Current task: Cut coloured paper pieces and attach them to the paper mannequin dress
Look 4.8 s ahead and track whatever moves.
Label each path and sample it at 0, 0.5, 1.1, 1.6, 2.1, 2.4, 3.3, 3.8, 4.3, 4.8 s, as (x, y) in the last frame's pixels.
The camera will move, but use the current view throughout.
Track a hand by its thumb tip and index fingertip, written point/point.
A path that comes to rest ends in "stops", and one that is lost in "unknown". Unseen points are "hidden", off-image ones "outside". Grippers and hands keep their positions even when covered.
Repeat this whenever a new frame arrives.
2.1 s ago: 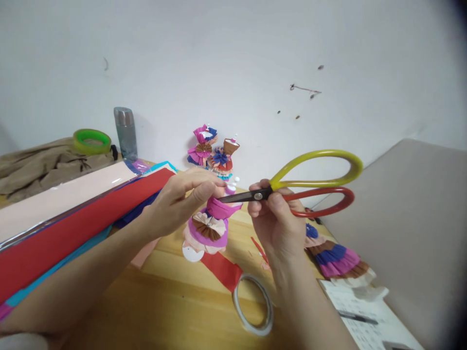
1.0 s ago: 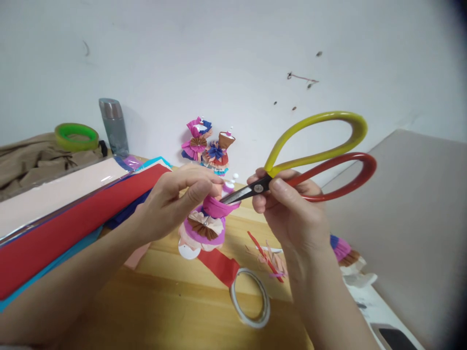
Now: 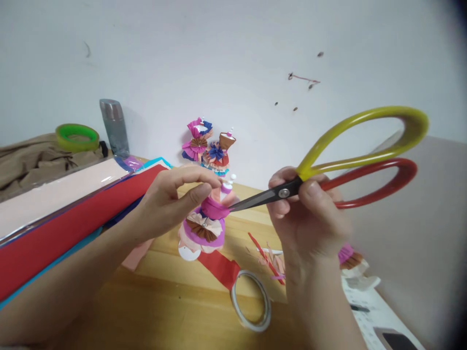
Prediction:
scissors with yellow and red handles: (317, 181) (337, 198) (312, 203) (318, 220) (304, 200) (294, 199) (294, 196) (291, 199) (282, 186) (299, 190)
left hand: (216, 186)/(223, 193) (217, 188)/(218, 188) (215, 183)/(215, 188) (211, 180)/(215, 184) (209, 185)/(218, 192) (211, 184)/(215, 198) (211, 197)/(216, 202) (212, 196)/(213, 204) stops
right hand: (299, 182)/(304, 185) (316, 197)/(325, 194) (298, 204)/(297, 193) (292, 219)/(286, 211) (278, 199)/(282, 192) (269, 198)/(275, 192) (276, 197)/(287, 193) (264, 197)/(271, 193) (266, 189)/(269, 187) (286, 193)/(293, 189)

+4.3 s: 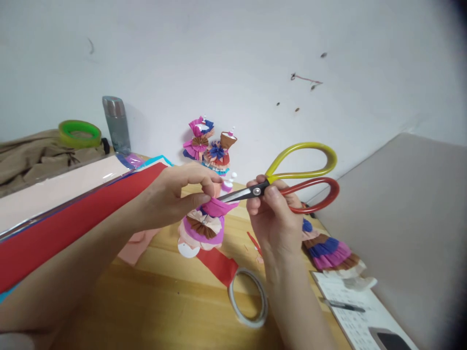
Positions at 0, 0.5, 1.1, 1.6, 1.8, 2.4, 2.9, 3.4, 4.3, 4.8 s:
scissors with yellow and red handles: (281, 185) (297, 189) (337, 195) (381, 170) hidden (181, 319) (187, 310) (193, 315) stops
narrow red paper strip: (256, 246) (256, 246) (256, 246) (256, 246) (256, 246) (256, 246) (256, 246) (290, 304) outside outside
left hand: (213, 193)/(210, 203) (212, 195)/(212, 203) (216, 202)/(232, 169) (187, 153)/(195, 162) (143, 135)/(160, 187) unknown
right hand: (264, 188)/(268, 185) (284, 191)/(291, 188) (324, 199)/(326, 198) (410, 175)/(362, 174) unknown

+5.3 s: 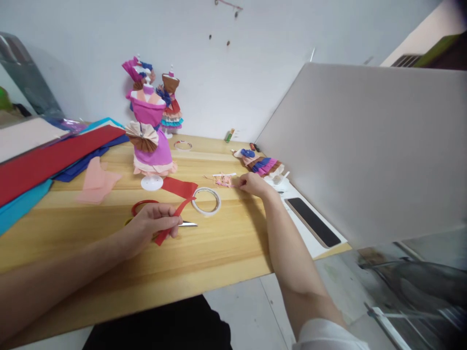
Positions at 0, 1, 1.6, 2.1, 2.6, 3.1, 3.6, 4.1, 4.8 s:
narrow red paper strip: (173, 220) (182, 205) (190, 227) (190, 227) (190, 227) (190, 227) (190, 222) (195, 209) (174, 216)
bunch of thin pink and peach paper scraps: (225, 181) (218, 183) (180, 208) (175, 212) (173, 207) (229, 187) (226, 187) stops
left hand: (182, 219)/(178, 227) (175, 205)/(178, 202) (185, 213)/(184, 215) (175, 220)/(171, 226) (163, 215)/(159, 218) (163, 214)/(156, 220) (165, 199)/(159, 212) (169, 203)/(174, 193) (171, 200)/(163, 211)
right hand: (241, 188)/(242, 188) (217, 175)/(220, 174) (184, 204)/(183, 208) (184, 203)/(184, 207) (188, 203)/(188, 207) (238, 173)/(233, 172) (203, 194)/(196, 195) (182, 202)/(186, 203) (167, 219)/(173, 222)

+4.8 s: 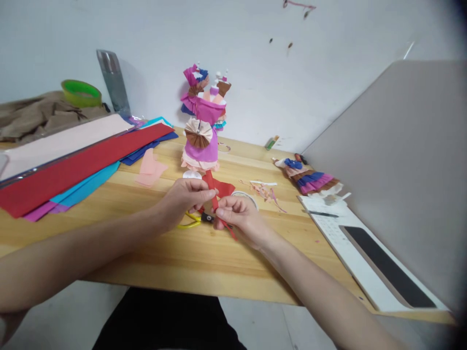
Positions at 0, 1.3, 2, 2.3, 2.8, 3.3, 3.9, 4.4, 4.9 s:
scissors with yellow and red handles: (200, 217) (203, 241) (215, 256) (216, 256) (195, 255) (188, 234) (198, 247) (225, 220) (208, 179)
narrow red paper strip: (217, 209) (188, 195) (182, 199) (183, 199) (187, 204) (186, 194) (186, 187) (182, 183) (182, 179)
left hand: (217, 193)/(208, 202) (194, 193)/(188, 200) (188, 186)/(182, 195) (189, 188)/(187, 196) (189, 187)/(177, 195) (192, 194)/(190, 184) (192, 191)/(185, 168) stops
right hand: (213, 210)/(214, 215) (201, 234)/(196, 236) (216, 257)/(210, 250) (217, 263)/(210, 278) (195, 290)/(206, 303) (206, 238)/(194, 233) (221, 247)/(202, 247) (205, 233)/(202, 218) (183, 186)/(196, 173)

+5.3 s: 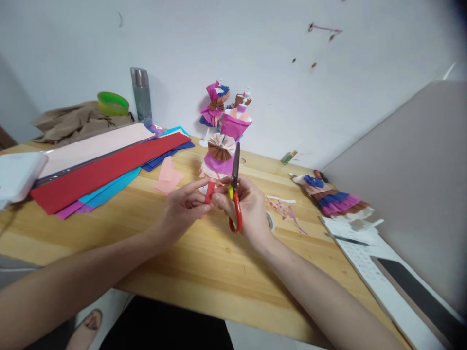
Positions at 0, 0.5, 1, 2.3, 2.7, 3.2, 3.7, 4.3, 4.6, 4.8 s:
scissors with yellow and red handles: (234, 195) (231, 197) (231, 200) (225, 210) (223, 210) (227, 204) (233, 205) (237, 201) (245, 198) (250, 195)
narrow red paper strip: (209, 194) (209, 201) (202, 195) (197, 192) (196, 191) (196, 193) (210, 218) (209, 207) (207, 202) (207, 194)
left hand: (212, 207)/(214, 181) (215, 204)/(216, 190) (208, 196)/(202, 195) (196, 179)/(193, 184) (190, 178)/(191, 182) (194, 179)/(194, 187) (215, 212)/(209, 217) (212, 216)/(206, 218) (204, 210)/(198, 215) (194, 196)/(188, 201)
right hand: (208, 198)/(220, 184) (205, 203)/(214, 189) (207, 202)/(215, 190) (199, 214)/(207, 193) (197, 217)/(205, 196) (204, 209)/(213, 192) (206, 207)/(217, 194) (213, 205)/(219, 189) (220, 198)/(226, 184) (226, 193)/(233, 179)

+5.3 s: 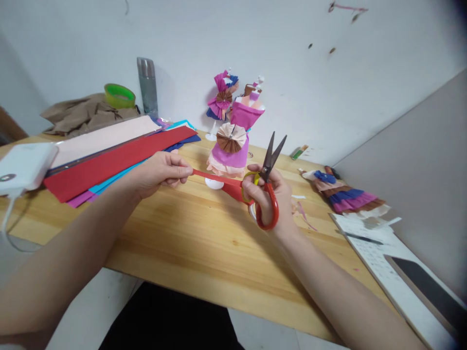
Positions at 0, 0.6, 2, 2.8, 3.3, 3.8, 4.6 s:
scissors with yellow and red handles: (263, 185) (262, 186) (217, 226) (238, 217) (233, 201) (250, 192) (255, 192)
narrow red paper strip: (216, 178) (220, 181) (192, 172) (199, 177) (204, 184) (210, 175) (217, 193)
left hand: (198, 174)/(183, 182) (196, 168)/(194, 170) (191, 157)/(188, 161) (205, 175)/(202, 173) (213, 179)/(206, 182) unknown
right hand: (242, 180)/(248, 169) (239, 182)/(246, 171) (205, 230)/(200, 213) (215, 223)/(223, 212) (208, 206)/(220, 195) (227, 191)/(233, 181) (232, 191)/(234, 177)

